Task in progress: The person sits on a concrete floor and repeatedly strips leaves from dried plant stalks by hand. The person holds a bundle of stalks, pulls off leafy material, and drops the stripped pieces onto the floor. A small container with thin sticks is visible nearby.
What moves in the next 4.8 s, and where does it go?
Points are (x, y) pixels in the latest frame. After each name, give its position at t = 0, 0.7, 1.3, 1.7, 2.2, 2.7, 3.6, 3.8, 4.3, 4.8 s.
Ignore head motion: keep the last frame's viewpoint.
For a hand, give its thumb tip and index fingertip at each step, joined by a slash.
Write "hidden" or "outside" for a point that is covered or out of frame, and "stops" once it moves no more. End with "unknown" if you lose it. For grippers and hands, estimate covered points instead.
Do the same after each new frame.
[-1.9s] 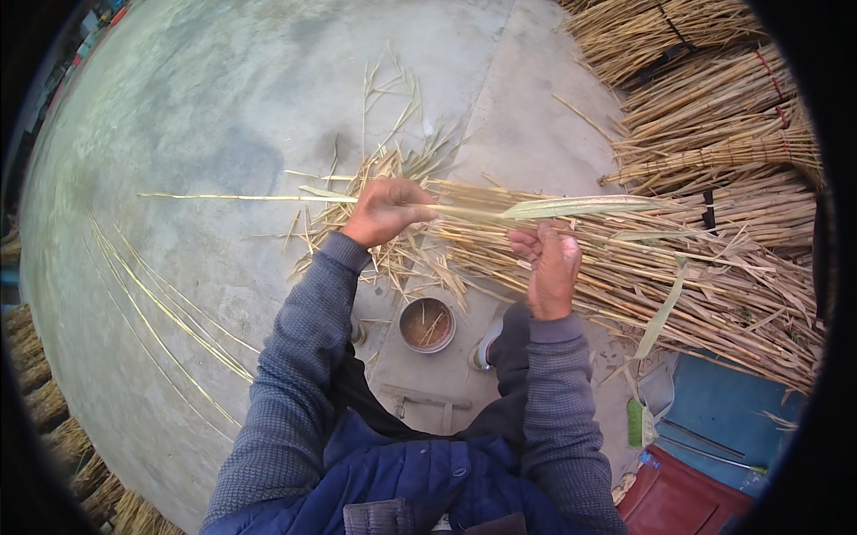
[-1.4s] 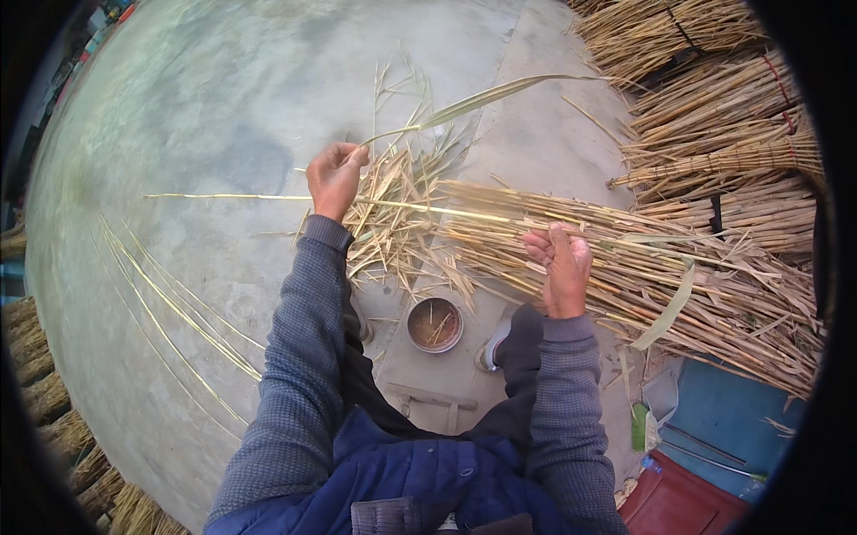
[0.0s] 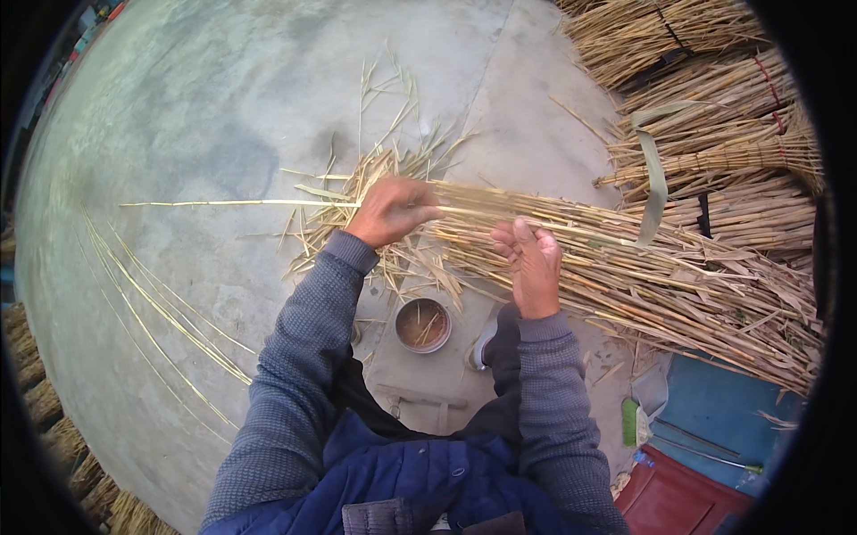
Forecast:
long dried plant stalk: (442, 210) (434, 225) (428, 235) (420, 221) (426, 223) (419, 221) (419, 217) (419, 231) (397, 218) (395, 224)
broad pale green leaf: (655, 174) (579, 315) (597, 306) (591, 267) (579, 212) (519, 176) (517, 163) (458, 118) hidden hidden
left hand: (439, 215)/(429, 207) (469, 234)/(461, 229) (364, 151)/(355, 154) (431, 228)/(425, 225) (434, 210)/(426, 194) (449, 236)/(441, 222) (431, 223)/(425, 220) (402, 180)/(395, 183) (464, 225)/(457, 214) (442, 231)/(432, 221)
right hand: (522, 219)/(511, 224) (514, 228)/(507, 222) (530, 230)/(526, 228) (535, 228)/(531, 221) (520, 228)/(516, 219) (529, 225)/(520, 226) (530, 226)/(523, 227) (535, 229)/(528, 229) (509, 222)/(503, 220) (529, 224)/(526, 219)

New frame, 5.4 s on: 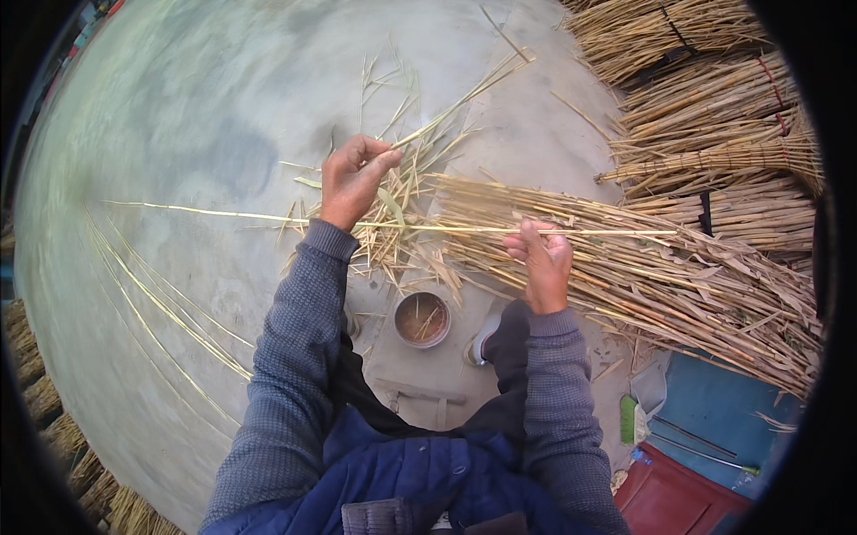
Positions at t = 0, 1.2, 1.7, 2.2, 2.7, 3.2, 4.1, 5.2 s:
long dried plant stalk: (395, 226) (372, 214) (359, 207) (344, 194) (306, 215) (144, 301) hidden hidden
left hand: (398, 161)/(388, 158) (477, 227)/(472, 221) (433, 192)/(424, 181) (443, 207)/(430, 202) (404, 230)/(391, 224) (265, 363)/(253, 358) (403, 245)/(394, 236) (438, 279)/(434, 274)
right hand: (527, 221)/(523, 222) (524, 224)/(511, 221) (530, 223)/(519, 220) (539, 223)/(527, 216) (527, 176)/(522, 176) (501, 216)/(513, 193) (601, 260)/(598, 261) (627, 237)/(616, 238)

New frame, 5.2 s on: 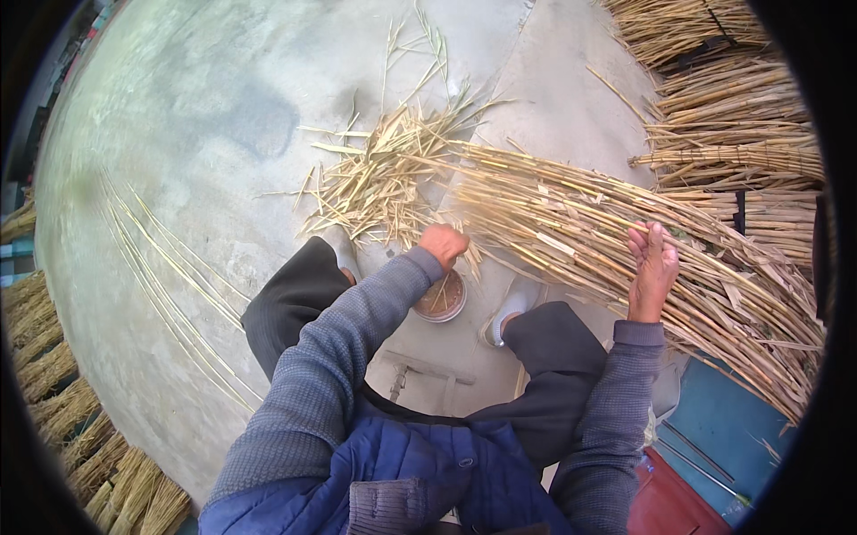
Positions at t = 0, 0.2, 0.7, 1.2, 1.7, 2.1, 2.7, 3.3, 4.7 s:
long dried plant stalk: (616, 223) (635, 217) (612, 219) (579, 201) (590, 195) (583, 195) (593, 208) (591, 204) (581, 210)
left hand: (456, 251)/(452, 246) (431, 212)/(424, 204) (366, 171)/(364, 162) (293, 146)/(293, 144) (400, 151)/(395, 126) (436, 172)/(436, 164) (396, 117)/(382, 102) (425, 168)/(415, 162) (429, 185)/(420, 175)
right hand: (659, 225)/(648, 224) (685, 226)/(670, 224) (712, 248)/(695, 244) (711, 238)/(693, 235) (667, 209)/(650, 208) (645, 207)/(631, 204) (629, 206)/(616, 204) (643, 212)/(631, 206) (592, 201)/(576, 200)

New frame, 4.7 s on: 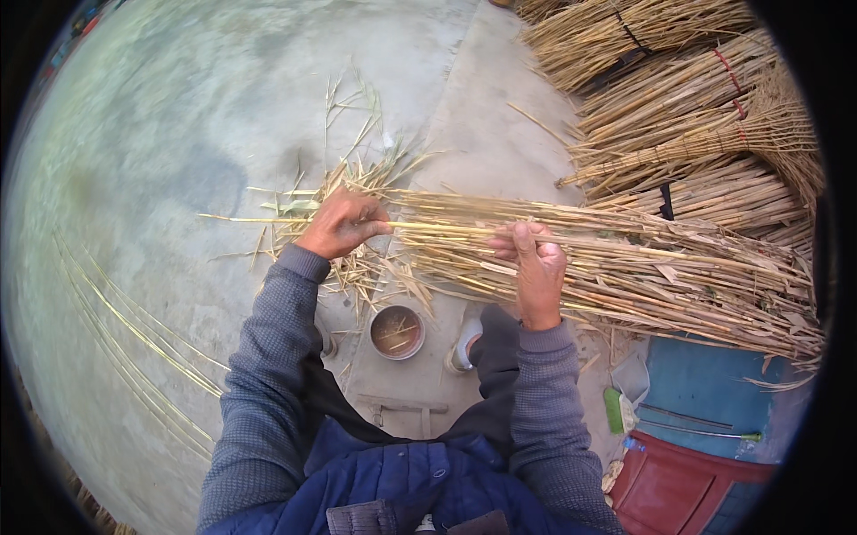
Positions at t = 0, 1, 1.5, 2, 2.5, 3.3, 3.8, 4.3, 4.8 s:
long dried plant stalk: (516, 234) (502, 234) (494, 234) (474, 226) (474, 244) (466, 250) (456, 235) (449, 213) (473, 212)
left hand: (386, 233)/(377, 226) (386, 209)/(381, 204) (402, 217)/(390, 185) (366, 232)/(355, 217) (395, 208)/(387, 216) (403, 233)/(392, 232) (315, 165)/(302, 167) (375, 232)/(375, 210) (359, 183)/(355, 182)
right hand: (523, 225)/(511, 227) (527, 223)/(515, 228) (497, 226)/(488, 227) (540, 222)/(530, 221) (517, 244)/(513, 238) (515, 262)/(519, 260) (535, 241)/(529, 233) (538, 215)/(531, 214) (534, 211)/(524, 213)

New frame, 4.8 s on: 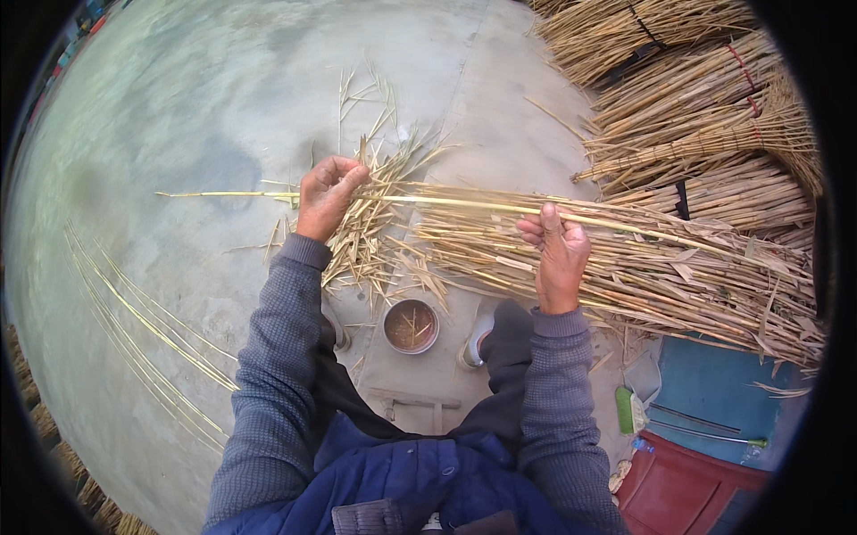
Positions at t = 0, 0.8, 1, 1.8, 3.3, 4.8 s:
long dried plant stalk: (489, 206) (461, 216) (461, 214) (450, 220) (431, 222) (428, 211)
left hand: (373, 175)/(370, 175) (444, 231)/(437, 209) (452, 224)/(445, 213) (314, 149)/(303, 150) (418, 236)/(411, 225) (434, 220)/(428, 209)
right hand: (551, 206)/(540, 208) (520, 212)/(511, 214) (521, 211)/(510, 214) (525, 214)/(519, 216) (512, 218)/(502, 216) (516, 210)/(507, 214)

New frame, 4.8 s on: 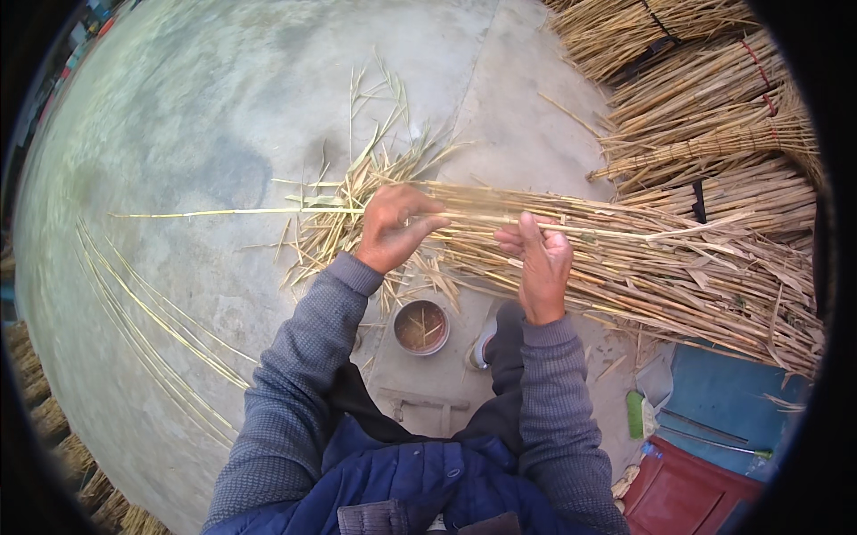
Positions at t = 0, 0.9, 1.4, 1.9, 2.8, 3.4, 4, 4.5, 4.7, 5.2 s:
long dried plant stalk: (435, 214) (430, 207) (416, 218) (407, 220) (408, 217) (384, 209) (368, 215) (349, 217) (334, 215) (321, 226)
left hand: (441, 223)/(435, 212) (432, 215)/(423, 208) (460, 228)/(448, 218) (346, 158)/(332, 152) (452, 228)/(443, 217) (434, 214)/(426, 199) (448, 230)/(435, 221) (388, 167)/(377, 165) (428, 206)/(417, 187) (447, 231)/(437, 221)
right hand: (526, 214)/(518, 217) (515, 215)/(504, 217) (506, 222)/(494, 215) (523, 221)/(512, 219) (517, 218)/(512, 213) (502, 218)/(498, 213) (511, 219)/(497, 214) (515, 223)/(504, 218) (502, 219)/(488, 213) (513, 218)/(503, 217)

